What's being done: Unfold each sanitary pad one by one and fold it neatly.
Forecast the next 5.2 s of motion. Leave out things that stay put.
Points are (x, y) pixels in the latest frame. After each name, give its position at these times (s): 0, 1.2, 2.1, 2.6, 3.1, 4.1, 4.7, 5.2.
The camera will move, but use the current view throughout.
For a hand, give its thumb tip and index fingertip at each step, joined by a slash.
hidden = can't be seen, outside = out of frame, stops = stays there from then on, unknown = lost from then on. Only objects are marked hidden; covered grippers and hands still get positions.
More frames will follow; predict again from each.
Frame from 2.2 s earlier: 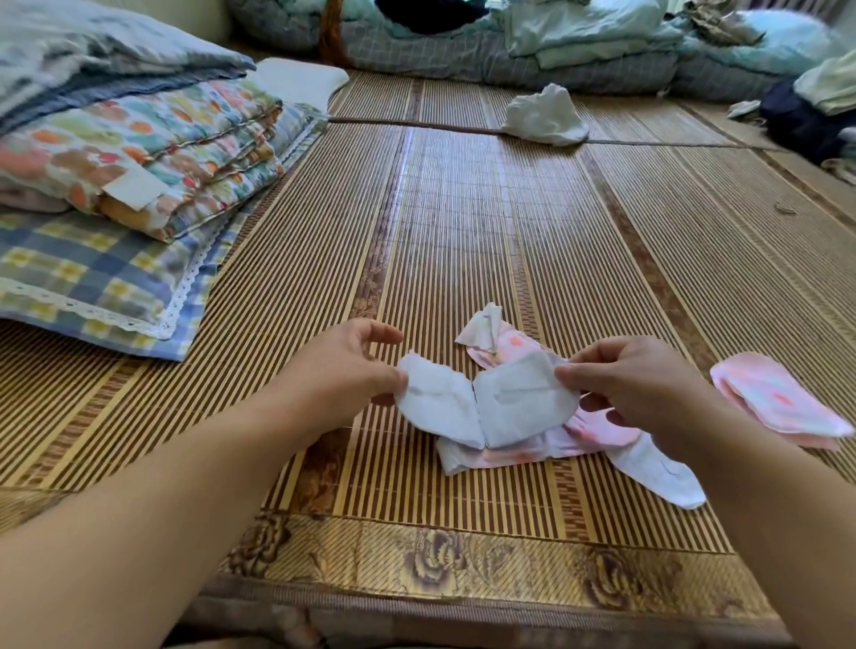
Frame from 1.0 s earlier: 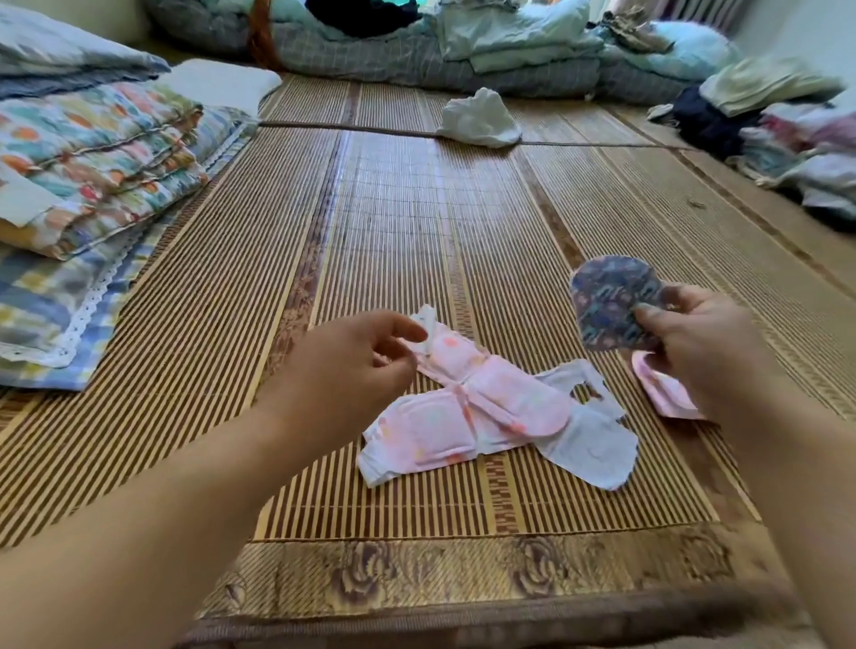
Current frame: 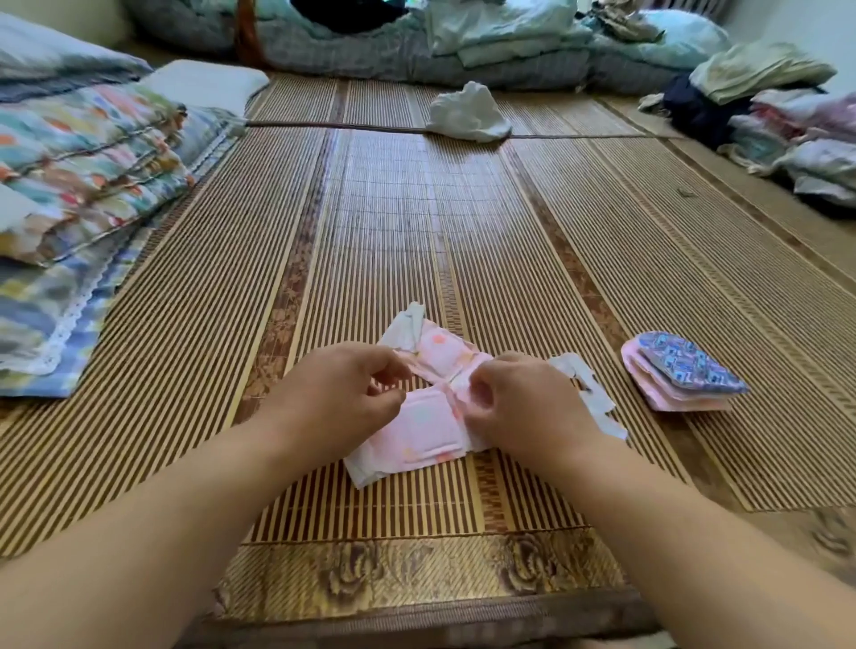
pink pad with orange dots: (457, 369) (409, 375) (406, 399) (387, 396) (384, 400) (388, 400) (393, 376) (396, 351)
left hand: (404, 387)/(414, 372) (396, 373)/(388, 377) (272, 432)/(276, 435) (235, 388)/(230, 404) (343, 362)/(346, 337) (312, 391)/(300, 399) (378, 341)/(392, 357) (385, 337)/(400, 353)
right hand: (450, 394)/(469, 392) (518, 309)/(510, 332) (498, 378)/(494, 379) (517, 331)/(527, 340) (407, 350)/(411, 351) (450, 388)/(465, 392) (379, 347)/(377, 345) (373, 396)/(393, 334)

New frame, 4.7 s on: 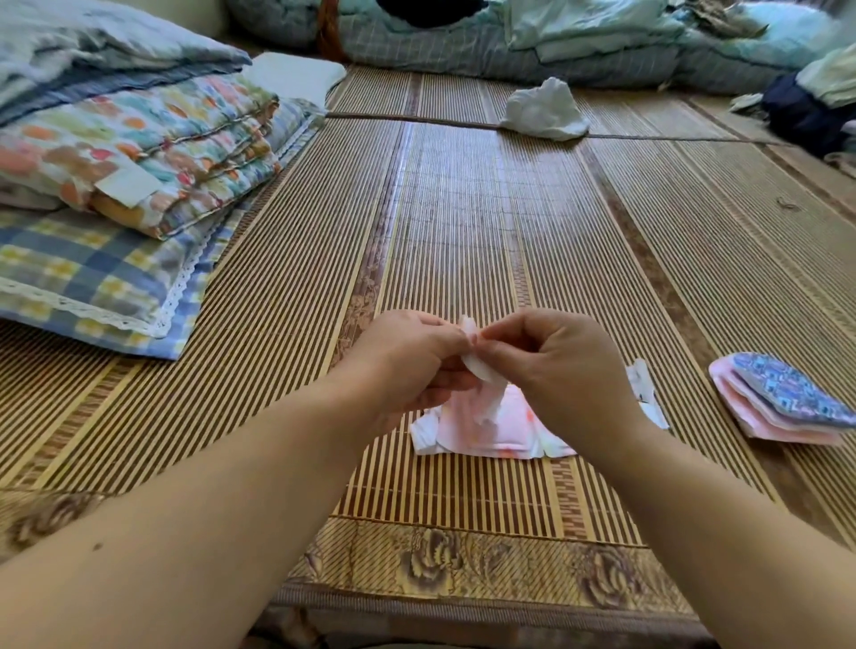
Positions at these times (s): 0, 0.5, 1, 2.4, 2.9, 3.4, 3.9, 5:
pink pad with orange dots: (481, 372) (492, 348) (797, 313) (796, 380) stops
pink pad with flower print: (515, 432) (515, 432) (515, 432) (537, 373) (477, 397) (493, 395) stops
left hand: (469, 335)/(482, 353) (478, 332)/(491, 350) (507, 393)/(503, 389) (434, 360)/(434, 379) (351, 350)/(370, 374) (343, 356)/(349, 374) (352, 347)/(350, 333) (452, 330)/(443, 311)
right hand: (473, 342)/(471, 339) (466, 389)/(488, 330) (828, 292)/(831, 297) (611, 365)/(609, 381) (609, 360)/(605, 372) (637, 349)/(624, 369) (626, 334)/(626, 347) (568, 335)/(564, 334)

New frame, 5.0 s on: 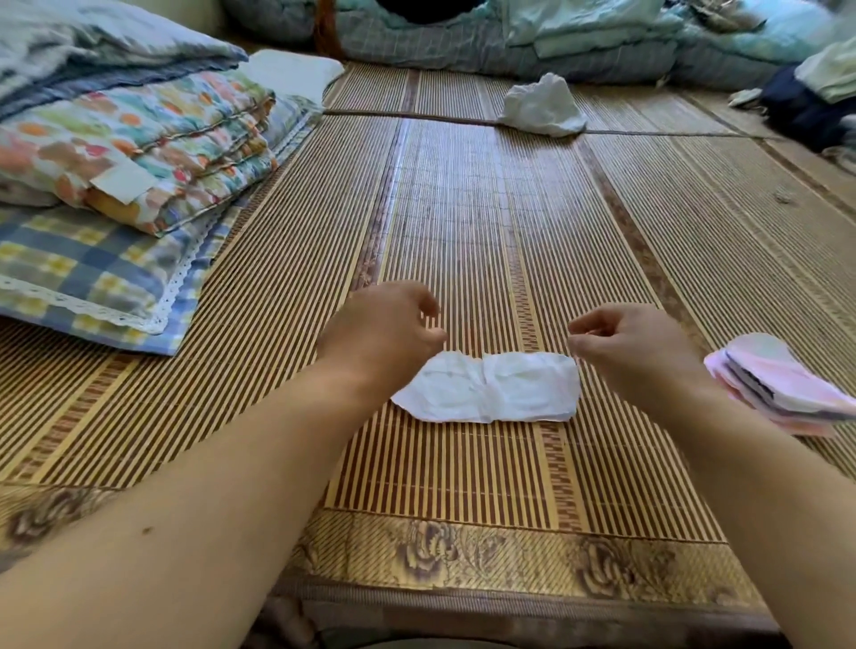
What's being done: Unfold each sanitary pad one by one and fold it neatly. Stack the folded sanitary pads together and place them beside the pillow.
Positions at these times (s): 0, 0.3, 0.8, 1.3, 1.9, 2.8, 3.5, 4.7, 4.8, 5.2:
blue patterned pad with white inside: (762, 396) (762, 396) (762, 396) (762, 396) (762, 396) hidden (783, 354) (624, 348) (621, 345) hidden
pink pad with orange dots: (786, 375) (786, 375) (786, 375) (786, 375) (786, 375) hidden hidden (636, 358) (632, 354) hidden
pink pad with flower print: (487, 387) (492, 389) (506, 380) (485, 369) (503, 345) (782, 369) (779, 390) (636, 376) (635, 371) (640, 328)
pink folded pad: (776, 418) (776, 418) (776, 418) (776, 418) (776, 418) (776, 418) hidden (636, 333) (633, 329) hidden
left hand: (449, 325)/(440, 307) (433, 388)/(396, 392) (434, 364)/(423, 330) (479, 317)/(477, 281) (483, 313)/(494, 309) (784, 384)/(769, 337) (749, 395)/(766, 374) (635, 404)/(622, 331) (633, 393)/(613, 331) (580, 312)/(582, 239)
right hand: (565, 329)/(561, 329) (552, 371)/(569, 382) (573, 351)/(573, 363) (482, 329)/(473, 329) (476, 348)/(476, 327) (787, 345)/(809, 342) (770, 399)/(772, 385) (622, 394)/(626, 326) (620, 388)/(620, 326) (667, 294)/(673, 259)

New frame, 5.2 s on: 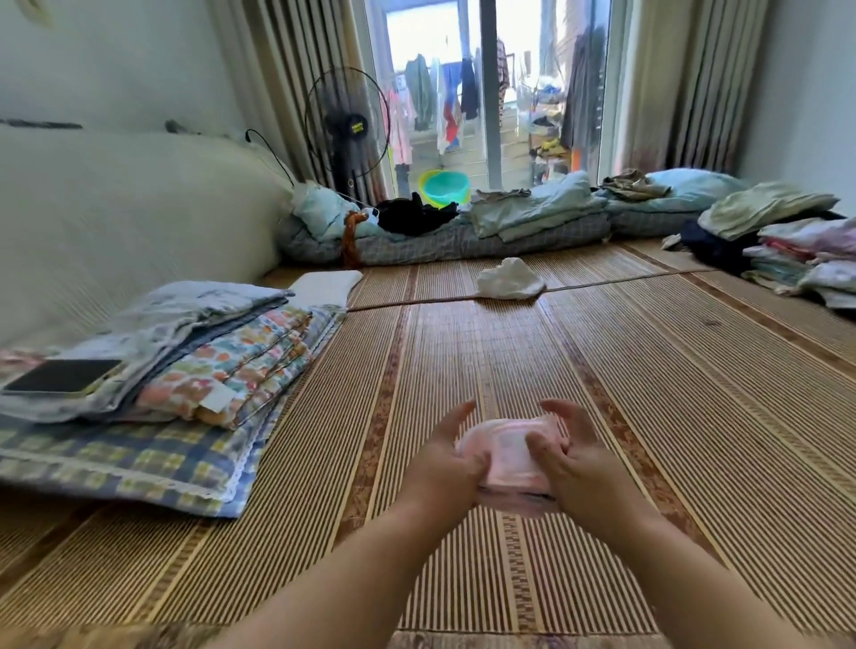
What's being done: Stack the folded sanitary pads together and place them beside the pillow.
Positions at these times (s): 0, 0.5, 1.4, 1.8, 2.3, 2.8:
pink pad with flower print: (511, 456) (348, 449) (281, 137) outside outside outside
left hand: (483, 449)/(478, 401) (325, 485)/(341, 424) (273, 129)/(278, 132) outside outside outside
right hand: (529, 431)/(533, 406) (356, 450)/(341, 421) (285, 144)/(281, 132) outside outside outside

